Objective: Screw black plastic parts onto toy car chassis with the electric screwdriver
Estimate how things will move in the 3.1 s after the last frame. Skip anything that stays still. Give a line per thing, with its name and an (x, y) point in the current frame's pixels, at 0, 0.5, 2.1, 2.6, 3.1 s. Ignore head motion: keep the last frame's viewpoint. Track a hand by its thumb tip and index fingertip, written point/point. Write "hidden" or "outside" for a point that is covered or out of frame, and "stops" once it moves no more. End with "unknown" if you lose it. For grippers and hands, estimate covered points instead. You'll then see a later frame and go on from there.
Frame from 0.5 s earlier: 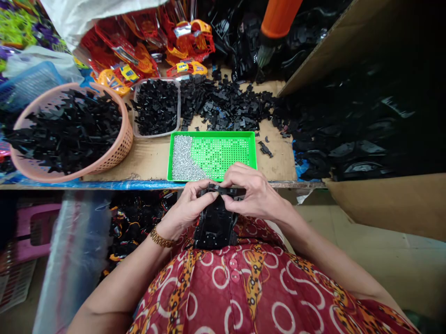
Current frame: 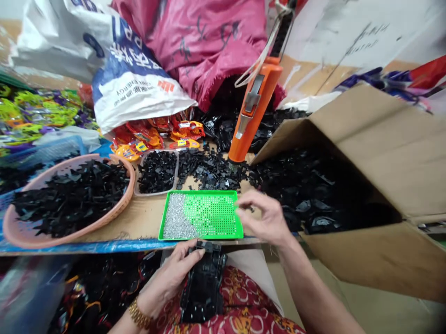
black toy car chassis: (203, 283) (196, 279) (200, 261) (200, 262) (203, 268)
orange electric screwdriver: (254, 109) (245, 129) hidden (242, 161) hidden
small black plastic part: (208, 247) (200, 246) (200, 230) (200, 231) (203, 237)
left hand: (204, 251)/(206, 248) (192, 249)/(197, 245) (197, 232)/(198, 230) (197, 233)/(197, 229) (203, 240)/(207, 239)
right hand: (236, 211)/(236, 209) (227, 148)/(240, 130) unknown

